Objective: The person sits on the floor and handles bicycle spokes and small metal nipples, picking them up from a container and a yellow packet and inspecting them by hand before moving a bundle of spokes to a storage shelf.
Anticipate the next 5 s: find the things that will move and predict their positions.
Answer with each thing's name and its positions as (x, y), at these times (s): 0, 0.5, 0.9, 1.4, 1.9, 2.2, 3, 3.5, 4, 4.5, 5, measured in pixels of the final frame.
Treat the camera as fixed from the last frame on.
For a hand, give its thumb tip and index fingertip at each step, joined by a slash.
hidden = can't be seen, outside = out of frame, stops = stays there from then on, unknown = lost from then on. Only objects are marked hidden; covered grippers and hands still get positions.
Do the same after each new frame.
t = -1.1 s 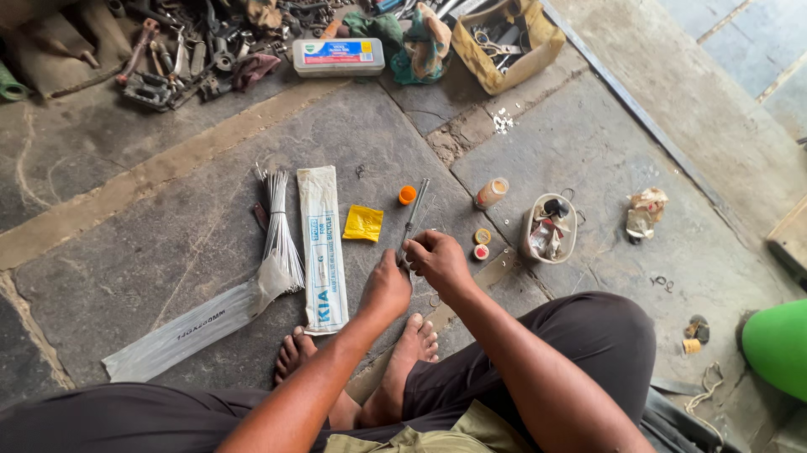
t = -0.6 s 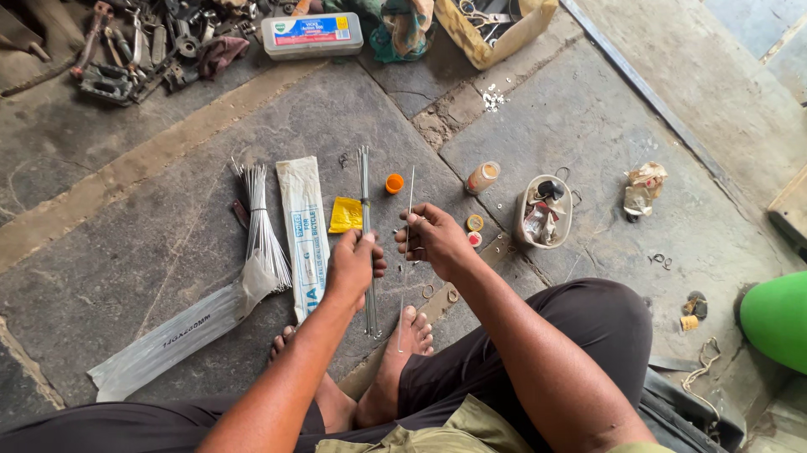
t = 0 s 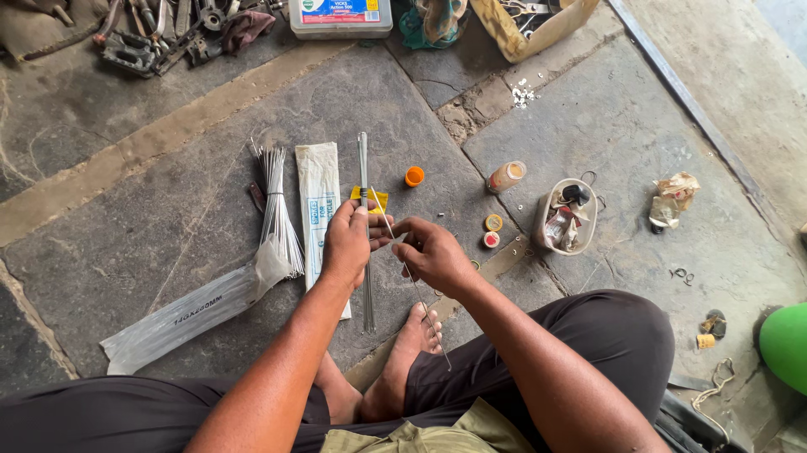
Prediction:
slim tied bundle of steel spokes: (366, 232) (365, 231) (368, 228) (371, 231) (400, 258) (326, 219) (345, 215) (355, 232) (423, 202) (402, 214) (408, 238)
single steel spoke: (410, 276) (405, 276) (405, 279) (408, 298) (418, 301) hidden hidden hidden hidden hidden hidden
long translucent plastic sleeve: (192, 312) (192, 312) (192, 312) (192, 312) (192, 312) (192, 312) (192, 312) (192, 312) (192, 312) (193, 306) (257, 304)
left hand: (361, 207)/(374, 206) (361, 202)/(369, 194) (372, 205)/(376, 199) (375, 210)/(381, 207) (397, 224)/(406, 229) (309, 191)/(314, 192) (331, 184)/(337, 185) (330, 202)/(344, 207) (326, 211)/(328, 226) (255, 244)/(257, 251) (316, 246)/(317, 245)
right hand: (393, 249)/(388, 239) (388, 251)/(384, 236) (387, 255)/(382, 240) (389, 261)/(382, 242) (399, 240)/(408, 239) (388, 242)/(391, 227) (377, 260)/(365, 269) (385, 232)/(362, 228) (419, 186)/(410, 201) (399, 200)/(389, 214) (386, 235)/(381, 244)

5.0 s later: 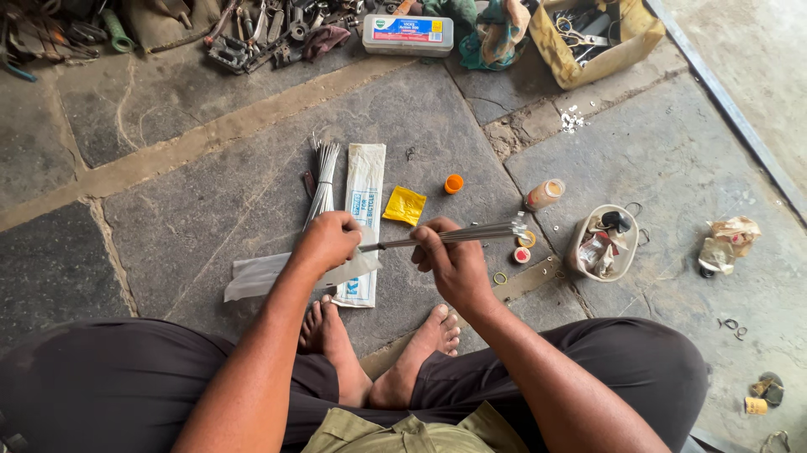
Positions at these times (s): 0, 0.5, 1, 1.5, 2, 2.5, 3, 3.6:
slim tied bundle of steel spokes: (441, 238) (418, 251) hidden hidden hidden hidden hidden hidden
long translucent plastic sleeve: (296, 272) (372, 292) (340, 326) (328, 293) (377, 238) (378, 238) (382, 233) (408, 167)
left hand: (357, 234)/(358, 234) (396, 240)/(398, 243) (348, 236)/(352, 230) (385, 288)/(378, 218) (403, 248)/(400, 212) (401, 247)/(403, 225) (409, 242)/(406, 223) (449, 209)/(423, 147)
right hand: (421, 230)/(415, 239) (404, 264)/(405, 255) (379, 287)/(375, 244) (394, 254)/(400, 244) (406, 251)/(397, 207) (400, 258)/(395, 217) (400, 251)/(402, 229) (450, 176)/(442, 173)

